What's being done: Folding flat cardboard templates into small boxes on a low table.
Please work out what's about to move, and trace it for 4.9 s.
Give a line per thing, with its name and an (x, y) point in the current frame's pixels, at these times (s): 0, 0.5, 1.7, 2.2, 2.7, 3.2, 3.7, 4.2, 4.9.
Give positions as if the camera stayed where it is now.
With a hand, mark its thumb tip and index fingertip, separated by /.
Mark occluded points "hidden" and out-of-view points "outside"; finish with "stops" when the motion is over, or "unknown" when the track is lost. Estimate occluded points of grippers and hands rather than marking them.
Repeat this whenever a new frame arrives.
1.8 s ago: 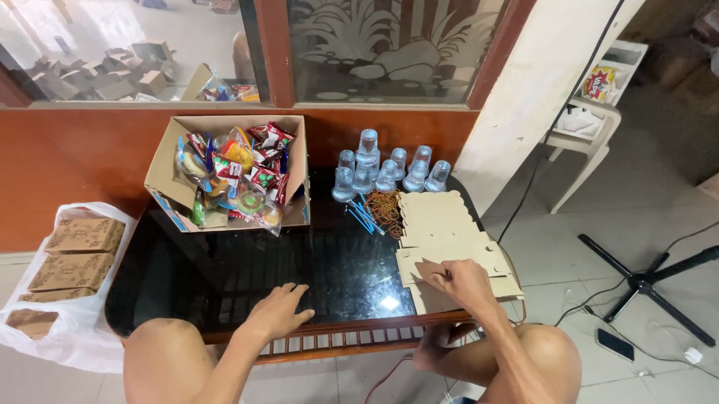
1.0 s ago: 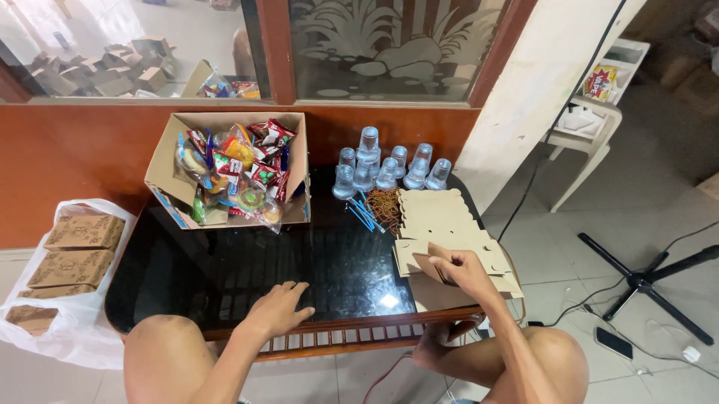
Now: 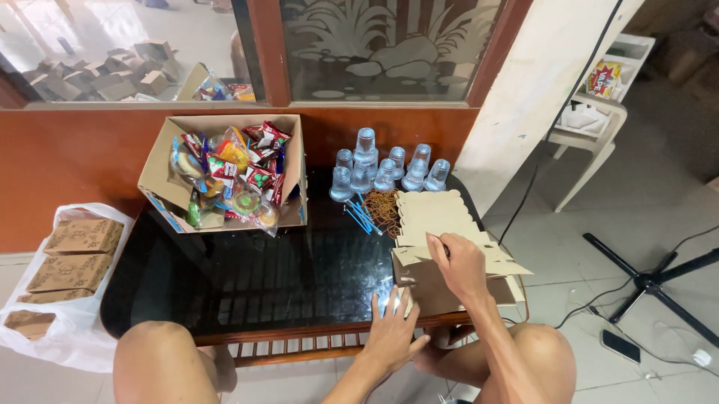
scalloped cardboard box template: (454, 238) (450, 234) (453, 247) (455, 246) (453, 245) (458, 242) (459, 225) (395, 255) (340, 283)
left hand: (429, 336)/(416, 306) (432, 303)/(423, 279) (415, 276)/(413, 253) (418, 283)/(421, 260) (410, 286)/(407, 262) (426, 287)/(408, 265) (426, 300)/(409, 264) (350, 251)/(368, 259) (307, 321)/(312, 301)
right hand: (431, 237)/(444, 261) (463, 213)/(469, 243) (428, 260)/(441, 269) (421, 261)/(423, 256) (434, 260)/(435, 261) (459, 239)/(457, 238) (471, 233)/(469, 233) (379, 261)/(379, 264) (295, 307)/(302, 301)

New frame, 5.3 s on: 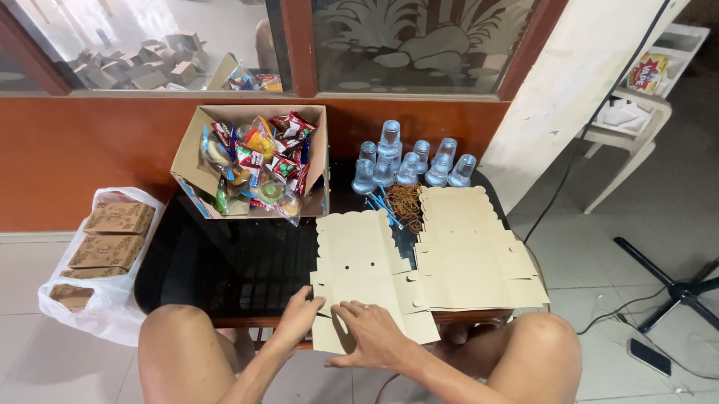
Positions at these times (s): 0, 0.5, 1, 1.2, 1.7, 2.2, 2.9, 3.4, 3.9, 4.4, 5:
scalloped cardboard box template: (366, 279) (381, 291) (369, 276) (368, 277) (372, 272) (371, 274) (363, 272) (364, 264) stops
left hand: (321, 298)/(326, 292) (338, 300)/(344, 301) (312, 286)/(325, 289) (313, 284)/(325, 286) (317, 287)/(325, 289) (315, 295)/(317, 286) (345, 338)/(345, 305) (337, 307)/(337, 283) (375, 354)/(371, 304) (365, 352)/(369, 305) (346, 340)/(324, 295)
right hand: (326, 365)/(333, 310) (333, 364)/(338, 321) (341, 338)/(336, 298) (347, 331)/(334, 307) (332, 323)/(340, 326) (335, 339)/(340, 318) (371, 331)/(365, 328) (388, 298)/(385, 284) (379, 296)/(370, 281) (352, 348)/(365, 298) (361, 355)/(368, 303)

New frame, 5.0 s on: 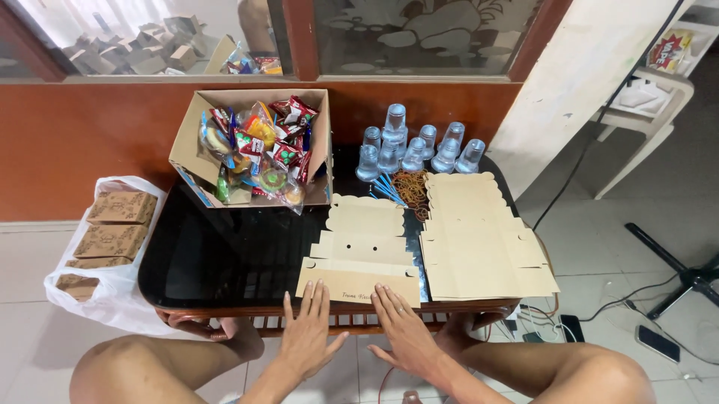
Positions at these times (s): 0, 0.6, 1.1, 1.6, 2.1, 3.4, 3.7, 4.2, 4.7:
scalloped cardboard box template: (362, 256) (367, 257) (365, 259) (366, 261) (362, 266) (352, 264) stops
left hand: (350, 332)/(327, 287) (329, 346)/(336, 296) (323, 304)/(320, 270) (334, 312)/(331, 289) (330, 296)/(320, 295) (368, 315)/(361, 269) (364, 312)/(359, 268) stops
right hand: (365, 347)/(371, 295) (399, 322)/(376, 298) (394, 320)/(377, 285) (381, 311)/(391, 289) (391, 307)/(397, 285) (379, 265)/(381, 237) (382, 265)/(387, 244) (375, 273)/(403, 257) (391, 215)/(409, 201)

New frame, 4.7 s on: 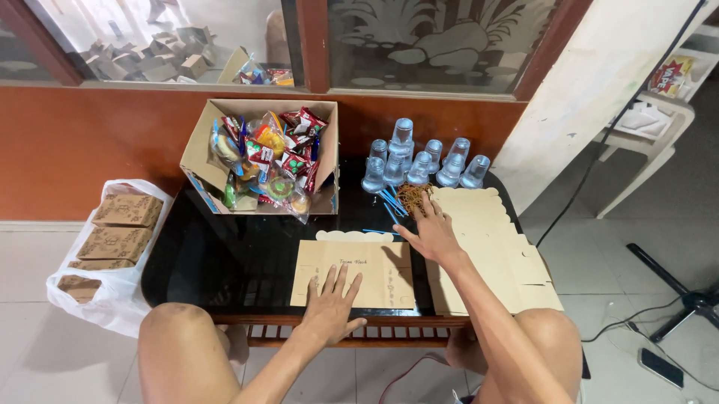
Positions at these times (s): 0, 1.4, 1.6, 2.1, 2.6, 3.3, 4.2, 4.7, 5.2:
left hand: (366, 320)/(360, 274) (364, 323)/(358, 274) (363, 324)/(358, 275) (358, 327)/(353, 285) (369, 332)/(362, 275) (381, 296)/(362, 274) (305, 297)/(298, 272) (351, 317)/(347, 305) (371, 325)/(365, 305)
right hand: (396, 226)/(413, 213) (397, 213)/(399, 213) (402, 211)/(405, 210) (348, 240)/(352, 232) (390, 306)/(372, 275) (387, 303)/(382, 270) (389, 304)/(384, 274) (373, 279)/(380, 237) (391, 250)/(388, 255)

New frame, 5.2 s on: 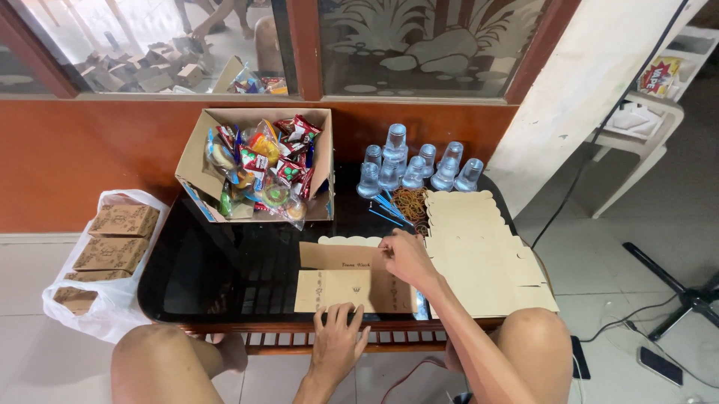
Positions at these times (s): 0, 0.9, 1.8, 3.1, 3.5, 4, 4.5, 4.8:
scalloped cardboard box template: (353, 278) (354, 286) (357, 302) stops
left hand: (368, 329)/(362, 310) (356, 317)/(360, 316) (358, 320)/(356, 282) (362, 306)/(351, 274) (371, 314)/(354, 316) (348, 293)/(344, 268) (342, 292)/(327, 263) (362, 288)/(351, 263)
right hand: (386, 254)/(383, 259) (390, 341)/(387, 344) (386, 255)/(386, 239) (377, 251)/(373, 252) (383, 285)/(370, 284) (355, 292)/(347, 268) (367, 296)/(377, 265) (375, 297)/(378, 264)

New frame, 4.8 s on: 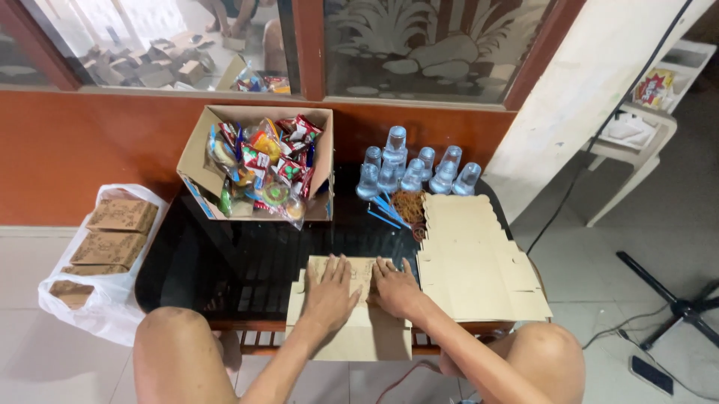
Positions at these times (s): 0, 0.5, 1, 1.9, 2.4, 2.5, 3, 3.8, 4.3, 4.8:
scalloped cardboard box template: (351, 306) (354, 306) (350, 306) (354, 306) (344, 300) (342, 300) (347, 312) (363, 256) (365, 267) (365, 269)
left hand: (359, 289)/(349, 264) (343, 287)/(336, 262) (328, 310)/(321, 267) (335, 285)/(340, 266) (315, 278)/(330, 260) (313, 276)/(327, 257) (333, 269)/(335, 258) (362, 329)/(349, 275) (306, 325)/(337, 284) (308, 296)/(312, 264)
right hand: (372, 298)/(375, 265) (369, 294)/(373, 262) (367, 311)/(374, 264) (351, 282)/(347, 269) (374, 271)/(370, 266) (388, 269)/(386, 266) (365, 268)/(352, 258) (421, 226)/(423, 229) (404, 249)/(410, 246) (342, 336)/(332, 292)

